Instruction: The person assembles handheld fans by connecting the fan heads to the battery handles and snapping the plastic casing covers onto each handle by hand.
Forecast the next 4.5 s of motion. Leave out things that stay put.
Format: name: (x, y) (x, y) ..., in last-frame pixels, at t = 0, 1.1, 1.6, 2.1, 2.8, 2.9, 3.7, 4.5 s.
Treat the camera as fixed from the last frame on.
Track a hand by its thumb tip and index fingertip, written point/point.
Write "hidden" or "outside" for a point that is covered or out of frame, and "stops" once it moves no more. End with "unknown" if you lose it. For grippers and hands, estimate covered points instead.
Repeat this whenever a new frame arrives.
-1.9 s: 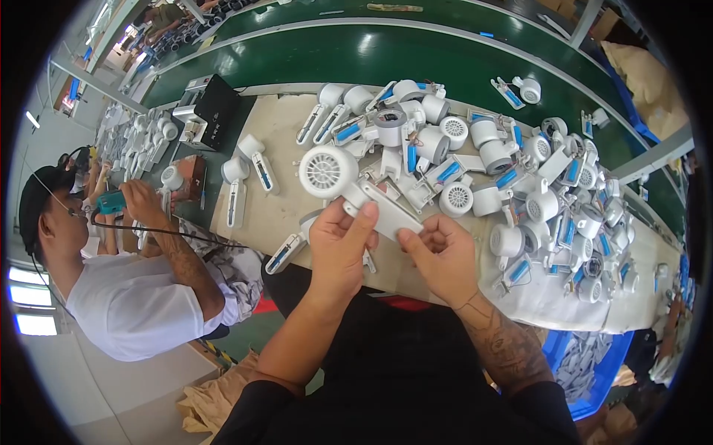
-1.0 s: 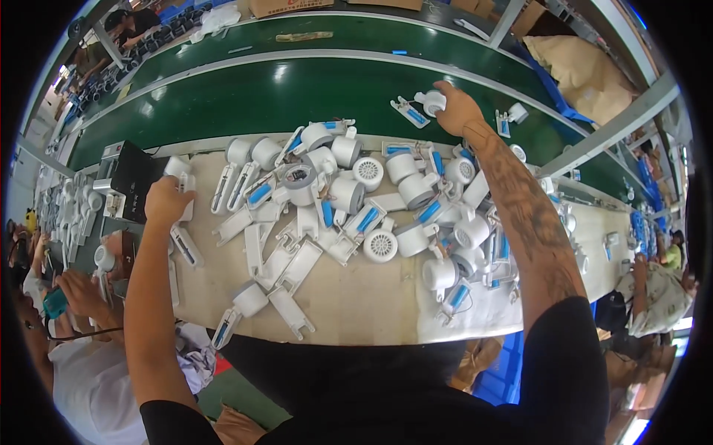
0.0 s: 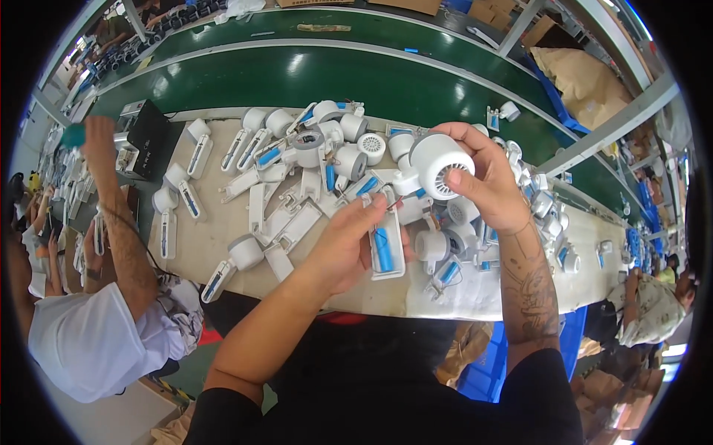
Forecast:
white handheld fan: (410, 189) (261, 230) (199, 232) (305, 235) (291, 222) (289, 219) (208, 157) (215, 147)
white plastic handle cover: (278, 264) hidden (309, 258) (324, 269) (327, 237) (323, 236) hidden hidden
left hand: (381, 199)/(404, 211) (268, 227)/(284, 220) (206, 229)/(219, 215) (327, 247)/(330, 230) (307, 228)/(312, 204) (297, 224)/(306, 200) (214, 167)/(200, 165) (261, 174)/(256, 164)
right hand: (449, 173)/(431, 134) (339, 205)/(347, 189) (326, 278)/(324, 265) (356, 274)/(360, 253) (360, 243)/(374, 229) (352, 254)/(360, 244) (339, 264)/(350, 265) (308, 152)/(311, 114)

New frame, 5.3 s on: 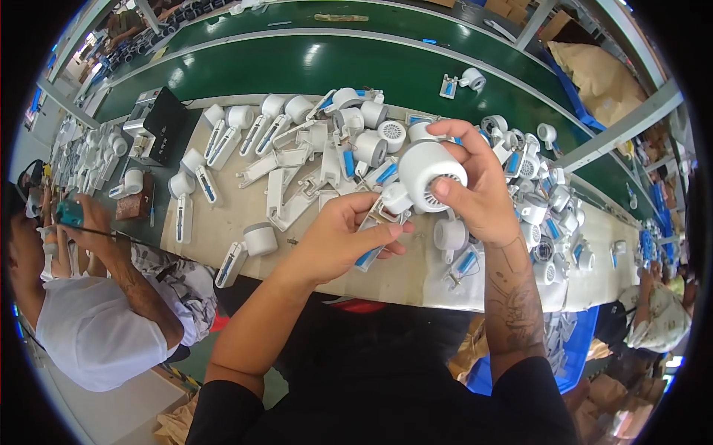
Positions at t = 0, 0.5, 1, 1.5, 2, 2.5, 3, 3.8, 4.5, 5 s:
white handheld fan: (403, 197) (404, 222) (321, 218) (240, 207) (311, 203) (304, 213) (238, 190) (226, 212) stops
white handheld fan: (462, 82) (462, 82) (462, 82) (462, 82) (462, 82) (462, 82) (462, 82) (413, 68) (374, 166) (375, 206)
white plastic handle cover: (328, 201) (328, 201) (332, 202) (335, 202) (363, 241) (346, 232) (272, 212) hidden hidden hidden
left hand: (401, 225)/(404, 212) (413, 251)/(414, 238) (322, 219)/(338, 221) (239, 205)/(255, 193) (313, 214)/(324, 204) (319, 224)/(322, 203) (253, 193)/(255, 194) (202, 233)/(194, 227) (324, 147)/(377, 169) (341, 222)/(356, 200)
right hand: (430, 186)/(433, 130) (412, 205)/(395, 149) (341, 166)/(350, 148) (338, 232)/(345, 220) (363, 251)/(367, 168) (353, 248)/(382, 201) (356, 247)/(361, 260) (430, 80)/(426, 50) (419, 181)/(402, 141) (414, 204)/(403, 164)

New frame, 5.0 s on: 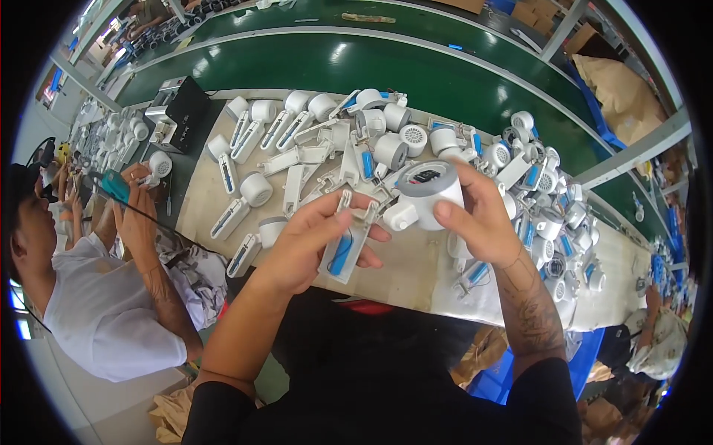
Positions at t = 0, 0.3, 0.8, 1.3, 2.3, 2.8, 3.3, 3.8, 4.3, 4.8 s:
white handheld fan: (390, 209) (392, 218) (384, 222) (392, 239) (241, 193) (259, 188) (298, 196) (316, 192) (320, 199) (306, 201)
white plastic handle cover: (319, 189) (319, 189) (319, 189) (319, 189) (335, 232) (348, 268) (358, 248) (377, 270) (364, 228) (344, 223)
left hand: (356, 222)/(372, 201) (372, 223)/(386, 213) (382, 238)/(393, 230) (399, 255)/(401, 244) (233, 192)/(261, 182) (250, 192)/(276, 177) (281, 199)/(312, 185) (322, 212)/(330, 186) (325, 233)/(335, 187) (319, 214)/(330, 188)
right hand: (430, 210)/(422, 169) (427, 197)/(415, 167) (423, 214)/(408, 166) (387, 222)/(395, 201) (352, 235)/(347, 225) (359, 301)/(349, 290) (372, 260)/(375, 246) (385, 224)/(381, 225) (372, 224)/(376, 215) (357, 234)/(368, 241)

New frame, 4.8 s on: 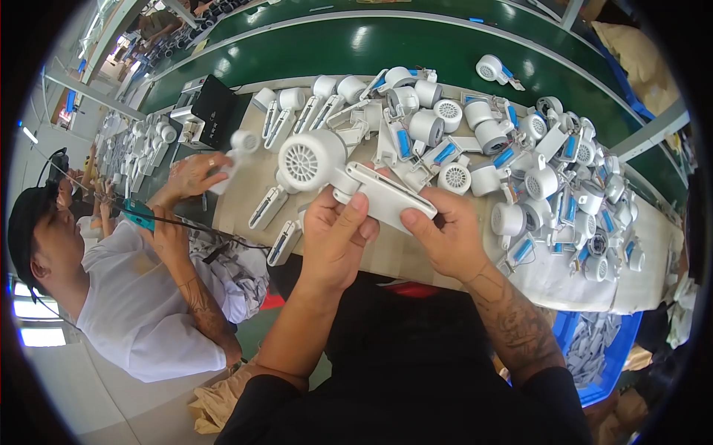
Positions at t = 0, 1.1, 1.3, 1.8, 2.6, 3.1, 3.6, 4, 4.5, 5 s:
white handheld fan: (345, 178) (232, 147) (212, 148) (244, 159) (244, 165) stops
white handheld fan: (497, 71) (497, 71) (497, 71) (465, 52) (513, 131) (575, 212) (553, 214) (570, 223) (511, 217) (306, 184)
white plastic handle cover: (387, 200) (258, 162) hidden hidden hidden hidden hidden hidden hidden hidden
left hand: (359, 193)/(369, 167) (244, 155)/(245, 152) (222, 164)/(214, 162) (247, 163)/(235, 159) (428, 137)/(467, 141) (489, 222)/(497, 200) (480, 220)/(487, 192) (483, 211)/(490, 191) (474, 225)/(472, 194) (310, 186)/(326, 171)
right hand: (400, 212)/(411, 219) (412, 165)/(446, 188) (465, 96)/(480, 105) (459, 62)/(467, 40) (526, 99)/(497, 96) (509, 123)/(459, 113) (495, 119)/(451, 102) (512, 111)/(460, 92) (440, 150)/(423, 138) (399, 126)/(399, 118)

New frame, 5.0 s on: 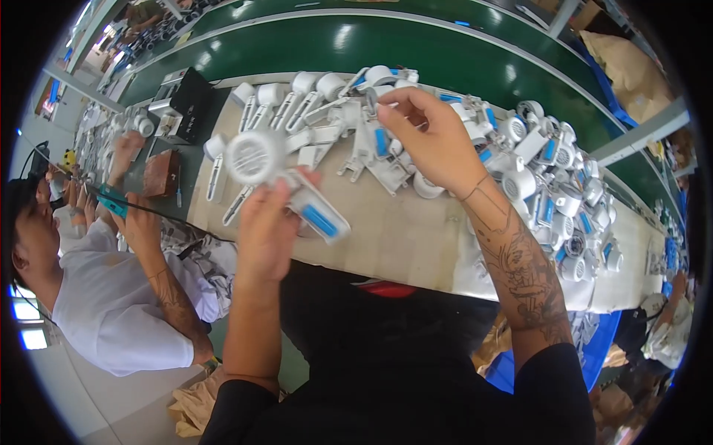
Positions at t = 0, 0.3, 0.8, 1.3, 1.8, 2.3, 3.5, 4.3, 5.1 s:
white handheld fan: (281, 181) (218, 199) (249, 177) (287, 171) (202, 137) (215, 132) (219, 141) stops
white handheld fan: (398, 128) (398, 128) (398, 128) (398, 128) (398, 128) (408, 120) (420, 167) (284, 166) (355, 157)
white plastic handle cover: (304, 172) (303, 172) (326, 168) (345, 187) (218, 160) hidden hidden hidden hidden
left hand: (285, 184)/(301, 169) (226, 197)/(231, 178) (264, 182)/(292, 175) (318, 178)/(328, 160) (212, 146)/(211, 151) (226, 136)/(215, 127) (417, 193)/(425, 186) (287, 170)/(302, 164) (342, 163)/(372, 160)
right hand: (377, 125)/(376, 116) (330, 172)/(319, 167) (337, 177)/(340, 147) (362, 206)/(373, 170) (405, 144)/(405, 140) (429, 133)/(421, 96) (452, 144)/(450, 102) (405, 161)/(400, 152) (396, 203)/(399, 192)

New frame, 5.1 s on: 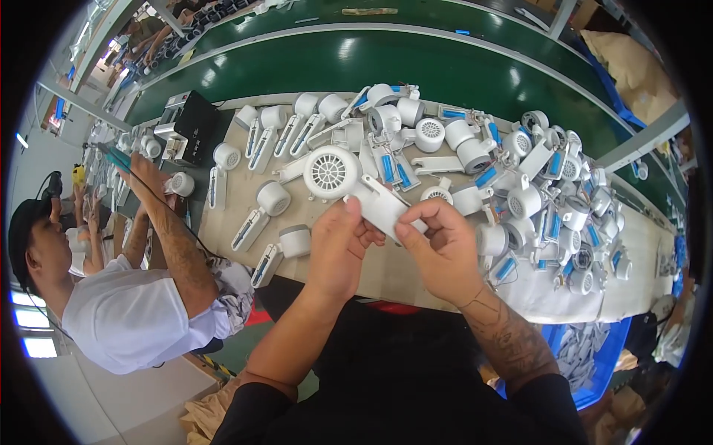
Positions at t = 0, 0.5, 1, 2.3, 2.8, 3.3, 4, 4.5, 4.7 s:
white handheld fan: (356, 191) (319, 186) (255, 177) (230, 182) stops
white handheld fan: (437, 196) (437, 196) (437, 196) (431, 172) (430, 200) (428, 200) (376, 216) (287, 203) (293, 197)
white plastic handle cover: (387, 210) (356, 205) (277, 201) hidden hidden hidden hidden hidden hidden
white plastic handle cover: hidden hidden hidden (391, 143) (391, 143) (391, 143) (372, 146) (362, 148) (372, 153)
left hand: (345, 194)/(376, 188) (338, 200)/(343, 180) (267, 185)/(271, 185) (424, 184)/(428, 171) (382, 188)/(412, 197) (422, 219)/(440, 217) (371, 216)/(392, 223) (289, 203)/(301, 200) (287, 197)/(304, 194)
right hand: (401, 232)/(403, 221) (415, 227)/(430, 208) (368, 232)/(377, 241) (441, 178)/(448, 132) (486, 174)/(456, 151) (451, 182)/(451, 125) (385, 178)/(383, 157) (379, 166)/(356, 161) (380, 172)/(369, 149)

